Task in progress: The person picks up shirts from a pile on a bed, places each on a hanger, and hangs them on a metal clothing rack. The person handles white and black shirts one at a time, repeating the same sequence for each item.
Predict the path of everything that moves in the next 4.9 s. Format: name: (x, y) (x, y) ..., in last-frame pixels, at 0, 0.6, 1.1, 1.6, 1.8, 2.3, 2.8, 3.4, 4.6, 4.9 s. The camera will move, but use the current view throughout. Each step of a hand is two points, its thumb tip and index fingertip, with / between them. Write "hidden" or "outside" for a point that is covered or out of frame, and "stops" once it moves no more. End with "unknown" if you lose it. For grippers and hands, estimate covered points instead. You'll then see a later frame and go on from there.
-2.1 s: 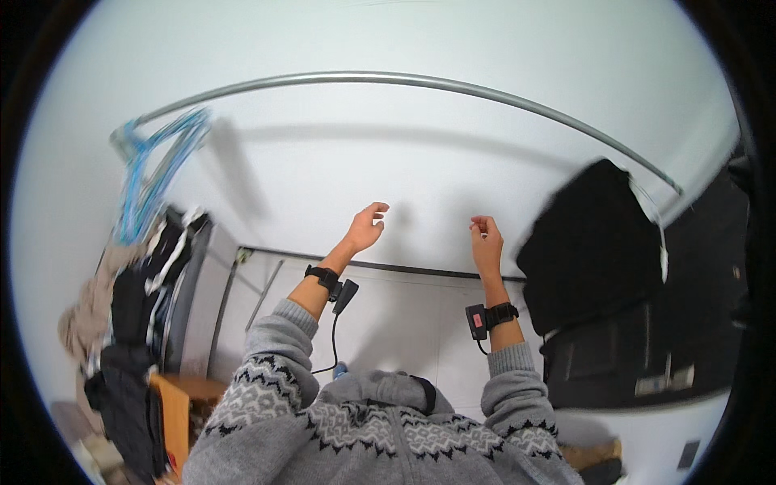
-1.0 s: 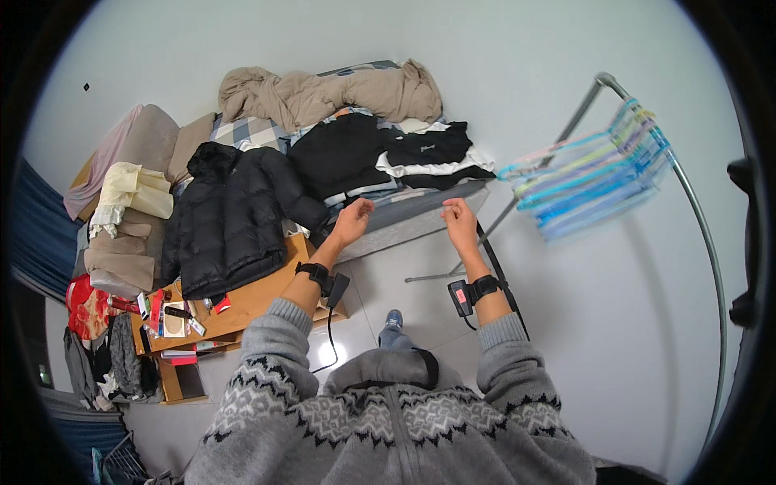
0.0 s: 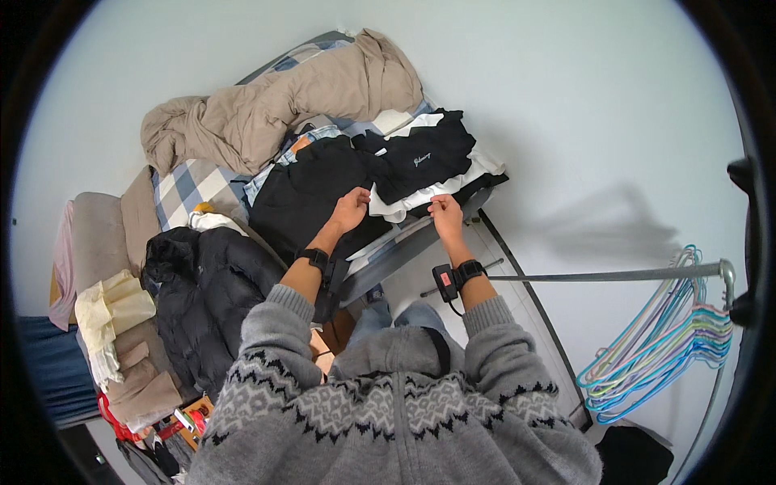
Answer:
black shirt with white script logo: (420, 159) (420, 159) (440, 156) (434, 159) (436, 158) (428, 154) (430, 135) (459, 119) (490, 399) (485, 405)
left hand: (363, 205)/(368, 195) (386, 185)/(383, 175) (395, 168)/(383, 155) (386, 165)/(379, 163) (384, 172)/(383, 167) (385, 159)/(384, 150) (397, 123)/(395, 120) (418, 65)/(414, 58) (562, 264)/(583, 275) (564, 324)/(581, 327)
right hand: (436, 203)/(432, 200) (431, 180)/(430, 180) (416, 161)/(413, 151) (415, 163)/(405, 152) (418, 163)/(412, 157) (449, 138)/(445, 133) (473, 144)/(463, 142) (524, 137)/(538, 135) (564, 469)/(566, 459) (709, 395)/(704, 393)

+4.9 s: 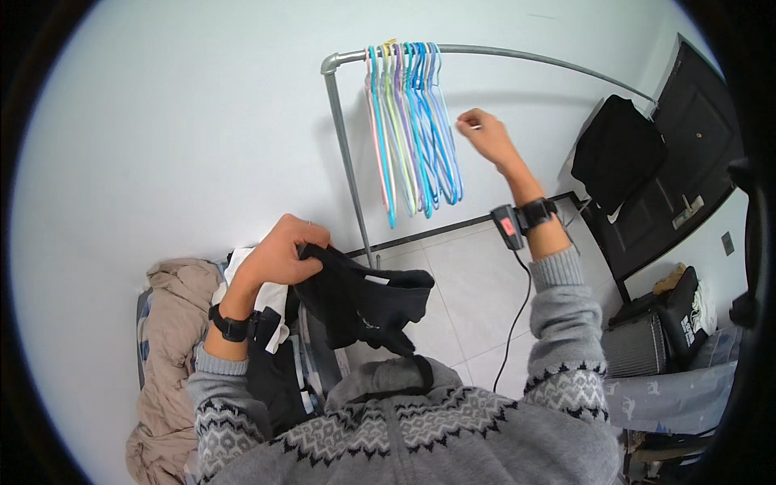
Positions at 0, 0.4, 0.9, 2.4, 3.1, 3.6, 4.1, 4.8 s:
black shirt with white script logo: (361, 303) (366, 296) (384, 304) (520, 339) (568, 328) (603, 333) (633, 284) (643, 218)
mint green hanger: (446, 127) (456, 105) (518, 134) (637, 320) (637, 361) (681, 325) (710, 263) (704, 199)
left hand: (314, 258)/(320, 250) (320, 252)/(328, 241) (387, 249)/(363, 246) (616, 312)/(605, 309) (658, 279)/(647, 274) (669, 301)/(669, 286) (655, 200)/(664, 196) (660, 134)/(661, 138)
right hand: (456, 121)/(462, 123) (452, 95)/(453, 102) (527, 145)/(521, 141) (627, 377)/(618, 378) (640, 367)/(631, 372) (682, 327)/(673, 334) (713, 266)/(706, 279) (705, 203)/(700, 211)

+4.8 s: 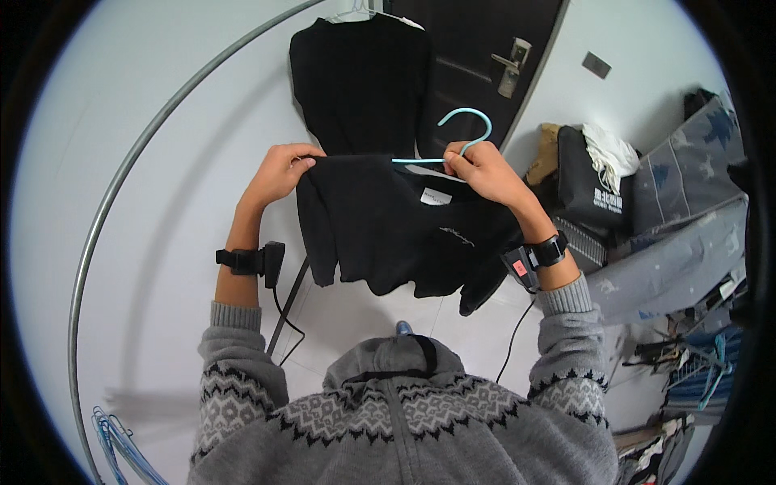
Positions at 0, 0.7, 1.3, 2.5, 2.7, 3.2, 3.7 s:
black shirt with white script logo: (406, 224) (387, 140) (363, 102) (349, 97) stops
mint green hanger: (443, 158) (400, 17) outside outside outside outside hidden
left hand: (310, 162)/(319, 158) (298, 72)/(297, 72) (278, 69)/(273, 62) (277, 113)/(280, 106) (254, 154)/(257, 146) (228, 366)/(224, 354) outside
right hand: (451, 157)/(454, 172) (402, 17)/(412, 32) outside/(379, 2) (352, 44)/(351, 40) (322, 73)/(318, 74) (211, 233)/(209, 240) (225, 475)/(228, 479)

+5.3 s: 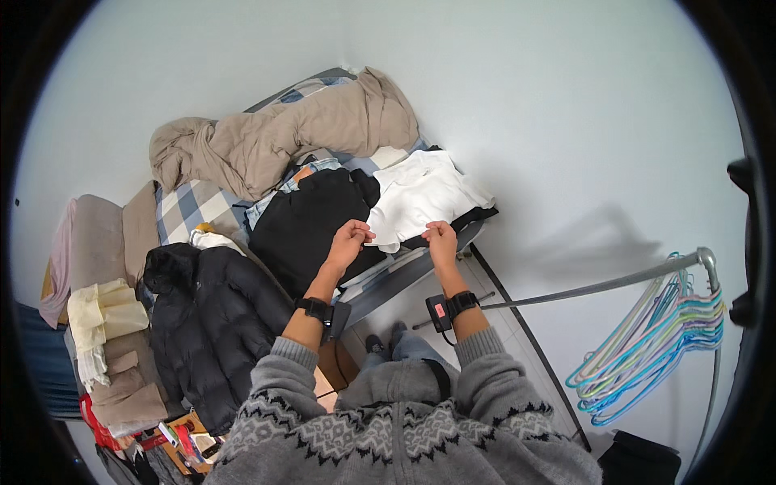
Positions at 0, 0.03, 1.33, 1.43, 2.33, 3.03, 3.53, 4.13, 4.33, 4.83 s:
white T-shirt: (422, 196) (422, 196) (422, 196) (422, 196) (423, 201) (428, 173) (449, 172) (502, 258) (522, 315) (512, 380)
left hand: (363, 235)/(369, 229) (364, 232)/(370, 227) (387, 212)/(389, 203) (389, 208)/(391, 196) (399, 204)/(391, 210) (398, 185)/(401, 174) (409, 158)/(423, 144) (486, 205)/(496, 215) (516, 257)/(527, 265) (523, 325)/(528, 332)
right hand: (432, 227)/(426, 227) (432, 225)/(426, 224) (431, 194)/(429, 190) (430, 193)/(428, 186) (444, 203)/(443, 200) (464, 187)/(467, 184) (491, 193)/(496, 191) (533, 301)/(537, 300) (536, 354)/(541, 350) (640, 403)/(631, 400)

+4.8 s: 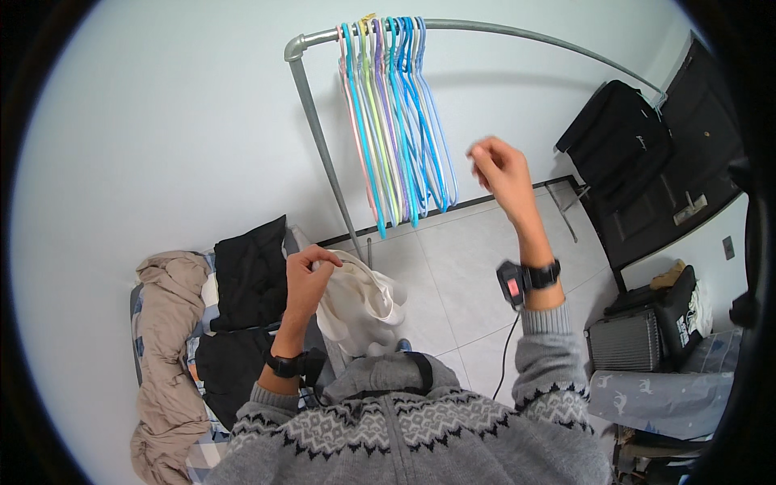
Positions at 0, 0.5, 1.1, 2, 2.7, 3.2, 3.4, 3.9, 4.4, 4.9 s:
white T-shirt: (361, 306) (373, 296) (375, 291) (426, 301) (448, 276) (469, 275) (495, 276) (542, 287) (569, 253) (577, 204)
periwinkle blue hanger: (436, 119) (442, 112) (465, 105) (552, 224) (492, 255) (506, 267) (522, 275) (560, 275) (601, 229) (602, 190)
left hand: (328, 269)/(337, 265) (349, 270)/(354, 269) (358, 264)/(370, 259) (417, 272)/(440, 258) (452, 237)/(473, 216) (459, 219)/(476, 204) (488, 227)/(502, 214) (541, 245)/(552, 241) (552, 199)/(558, 197) (573, 175)/(574, 174)
right hand: (475, 150)/(469, 160) (436, 100)/(434, 106) (471, 99)/(465, 105) (576, 233)/(559, 233) (506, 276)/(496, 289) (523, 288)/(519, 301) (538, 298)/(534, 306) (558, 279)/(557, 284) (603, 236)/(599, 245) (605, 196)/(603, 206)

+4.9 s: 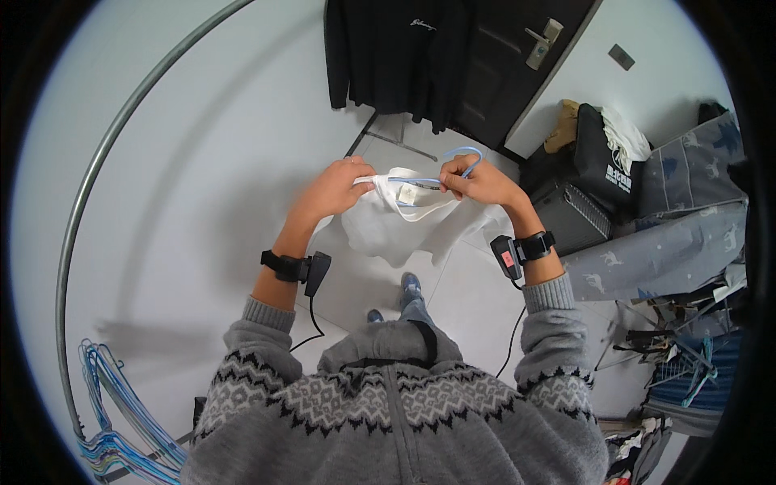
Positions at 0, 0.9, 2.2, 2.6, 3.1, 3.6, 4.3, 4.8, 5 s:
white T-shirt: (406, 224) (404, 80) (402, 73) (401, 64) (408, 71) stops
periwinkle blue hanger: (430, 181) (412, 22) (396, 7) (396, 5) (398, 4) (398, 4) (398, 4) hidden hidden
left hand: (372, 184)/(374, 177) (336, 42)/(330, 47) (305, 33)/(298, 38) (302, 47)/(297, 46) (309, 139)/(297, 126) (322, 264)/(320, 255) (399, 480)/(392, 475) outside outside
right hand: (441, 179)/(449, 193) (456, 43)/(454, 42) (438, 25)/(439, 22) (443, 23)/(441, 16) (421, 73)/(417, 72) (366, 147)/(360, 150) (359, 422)/(357, 424) outside outside

